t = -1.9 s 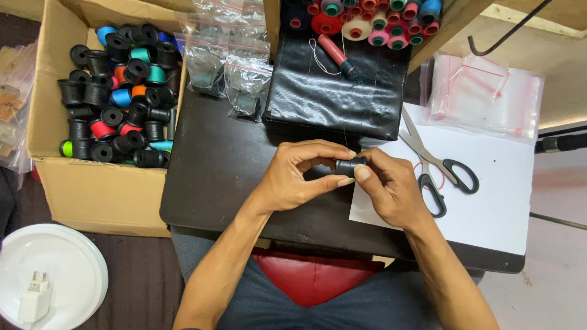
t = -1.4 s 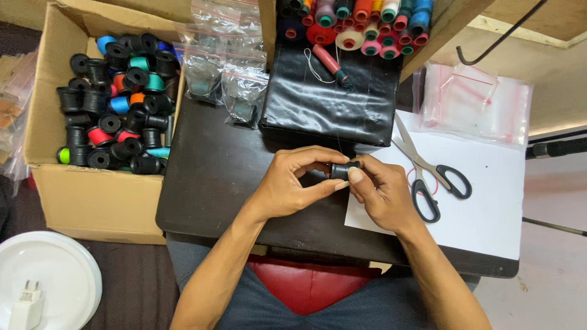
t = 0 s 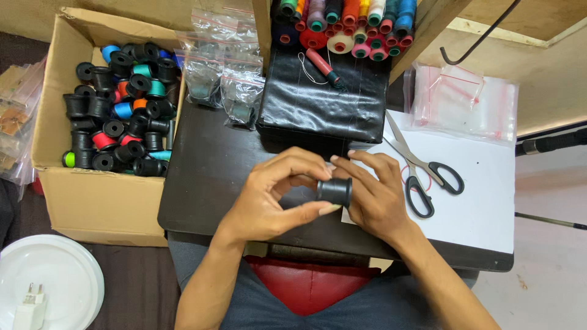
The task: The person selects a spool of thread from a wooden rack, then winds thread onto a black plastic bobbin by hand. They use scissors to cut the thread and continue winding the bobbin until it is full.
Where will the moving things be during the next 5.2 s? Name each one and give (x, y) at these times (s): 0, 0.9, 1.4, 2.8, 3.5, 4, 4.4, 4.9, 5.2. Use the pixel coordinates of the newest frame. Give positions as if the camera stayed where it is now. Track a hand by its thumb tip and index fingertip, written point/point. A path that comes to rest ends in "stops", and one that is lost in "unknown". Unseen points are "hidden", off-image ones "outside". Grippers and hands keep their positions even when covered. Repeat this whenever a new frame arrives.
black plastic bobbin: (335, 191) (331, 161) (317, 154) (322, 154) stops
black-handled scissors: (417, 164) (417, 164) (417, 164) (419, 167) (402, 228) (379, 223) (379, 218) (380, 219) (393, 219)
left hand: (330, 210)/(330, 178) (326, 174)/(320, 147) (311, 169)/(308, 145) (314, 164)/(323, 151) (316, 165)/(332, 159) (320, 167)/(335, 160) stops
right hand: (335, 182)/(333, 174) (337, 207)/(334, 198) (340, 217)/(339, 210) (426, 205)/(436, 167) (396, 264)/(405, 222) (382, 253)/(386, 219) (386, 246)/(389, 216) (386, 242)/(390, 215) (393, 241)/(402, 212)

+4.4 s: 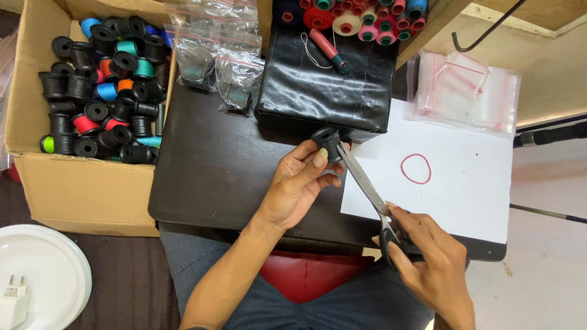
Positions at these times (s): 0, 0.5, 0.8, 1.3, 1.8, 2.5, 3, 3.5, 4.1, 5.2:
black plastic bobbin: (328, 145) (328, 145) (329, 145) (326, 151) (340, 181) (331, 189) (315, 185) (330, 230) (306, 173) (328, 195)
black-handled scissors: (382, 210) (382, 210) (396, 210) (434, 179) (424, 162) stops
left hand: (324, 159)/(333, 149) (325, 160)/(331, 149) (324, 159)/(334, 146) (310, 157)/(325, 141) (328, 186)/(336, 162) (314, 195)/(324, 169) (296, 187)/(309, 163) (315, 228)/(325, 201) (294, 177)/(298, 154) (324, 211)/(324, 179)
right hand: (387, 237)/(392, 207) (387, 233)/(393, 207) (394, 232)/(405, 204) (436, 210)/(444, 180) (425, 177)/(426, 158) (387, 198)/(334, 167) (344, 215)/(335, 205) (395, 242)/(321, 171) (342, 223)/(333, 214) (366, 290)/(369, 284)

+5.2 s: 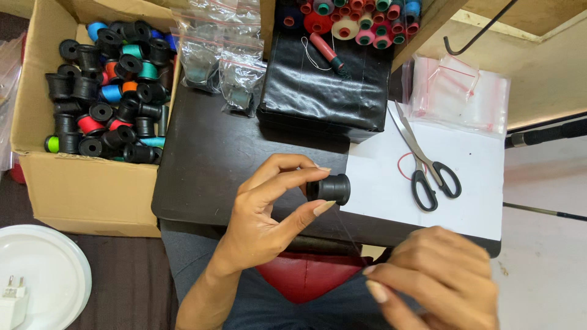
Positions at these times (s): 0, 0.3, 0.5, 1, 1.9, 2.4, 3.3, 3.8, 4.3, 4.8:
black plastic bobbin: (329, 189) (341, 201) (344, 207) (348, 223) (337, 180) (337, 182) (347, 202) (343, 200) (334, 177) (334, 182)
left hand: (326, 204)/(326, 174) (330, 215)/(338, 187) (332, 220)/(342, 194) (332, 236)/(341, 208) (328, 194)/(330, 169) (327, 196)/(332, 171) (326, 215)/(341, 195) (328, 216)/(332, 190) (327, 193)/(327, 169) (323, 197)/(328, 173)
right hand: (367, 277)/(369, 272) (419, 216)/(424, 212) (415, 178)/(417, 177) (367, 170)/(364, 175) (340, 221)/(336, 210) (366, 233)/(362, 234) (381, 160)/(379, 168) (351, 187)/(341, 187) (338, 206)/(336, 201) (361, 243)/(356, 232)

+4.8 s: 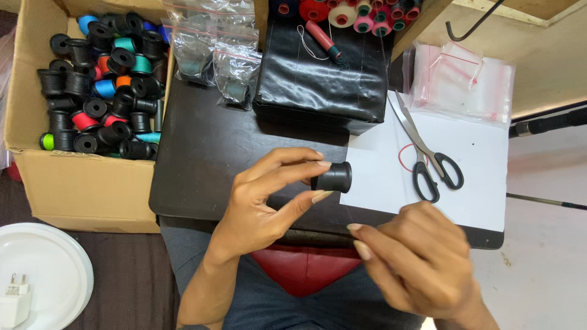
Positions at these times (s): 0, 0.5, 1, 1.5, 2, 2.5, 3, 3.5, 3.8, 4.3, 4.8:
black plastic bobbin: (332, 177) (344, 203) (343, 200) (340, 191) (337, 182) (340, 189) (339, 193) (330, 180) (329, 181) (335, 189) (346, 217)
left hand: (320, 192)/(325, 168) (321, 215)/(337, 196) (325, 217)/(333, 194) (325, 206)/(330, 179) (327, 198)/(329, 173) (325, 202)/(333, 178) (324, 206)/(331, 184) (322, 195)/(322, 168) (320, 194)/(321, 169) (325, 203)/(328, 177) (331, 232)/(339, 207)
right hand: (360, 240)/(355, 227) (384, 170)/(378, 174) (357, 173)/(348, 176) (335, 203)/(340, 209) (337, 235)/(338, 218) (383, 212)/(380, 210) (364, 148)/(358, 150) (330, 192)/(336, 198) (332, 215)/(328, 210) (358, 231)/(353, 232) (386, 171)/(377, 175)

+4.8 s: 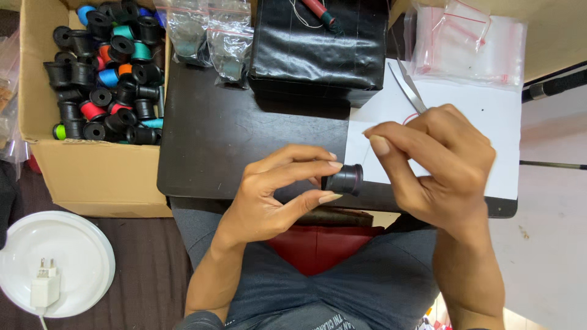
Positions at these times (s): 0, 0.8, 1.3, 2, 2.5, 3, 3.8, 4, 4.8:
black plastic bobbin: (343, 179) (338, 155) (330, 155) (335, 162) (350, 186) (358, 170) (359, 143) (357, 142) (371, 191)
left hand: (329, 194)/(335, 169) (329, 173)/(327, 144) (323, 170)/(324, 144) (329, 180)/(328, 155) (331, 198)/(342, 173) (344, 186)/(347, 160) (351, 160)/(349, 130) (351, 160)/(348, 131) (357, 201)/(365, 174)
right hand: (382, 129)/(373, 135) (344, 162)/(343, 168) (346, 189)/(342, 189) (364, 205)/(357, 201) (378, 156)/(370, 155) (370, 151)/(351, 154) (364, 183)/(360, 175) (367, 187)/(363, 179) (392, 147)/(382, 149)

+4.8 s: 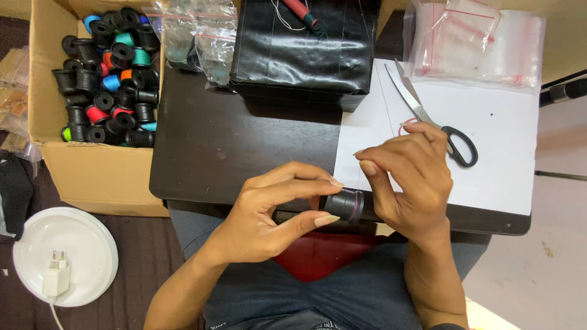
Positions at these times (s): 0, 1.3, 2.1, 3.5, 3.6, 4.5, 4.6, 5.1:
black plastic bobbin: (343, 205) (319, 143) (335, 178) (341, 161) (337, 154) (328, 141) (329, 142) (321, 156)
left hand: (328, 215)/(337, 187) (312, 162)/(305, 133) (327, 192)/(333, 163) (327, 178)/(329, 145) (325, 172)/(325, 140) (322, 157)/(314, 125) (321, 157)/(314, 125) (313, 168)/(307, 135)
right hand: (370, 159)/(362, 160) (334, 193)/(330, 185) (361, 183)/(356, 186) (345, 168)/(343, 164) (341, 166)/(344, 165) (326, 176)/(324, 157) (326, 177)/(324, 157) (321, 190)/(320, 168)

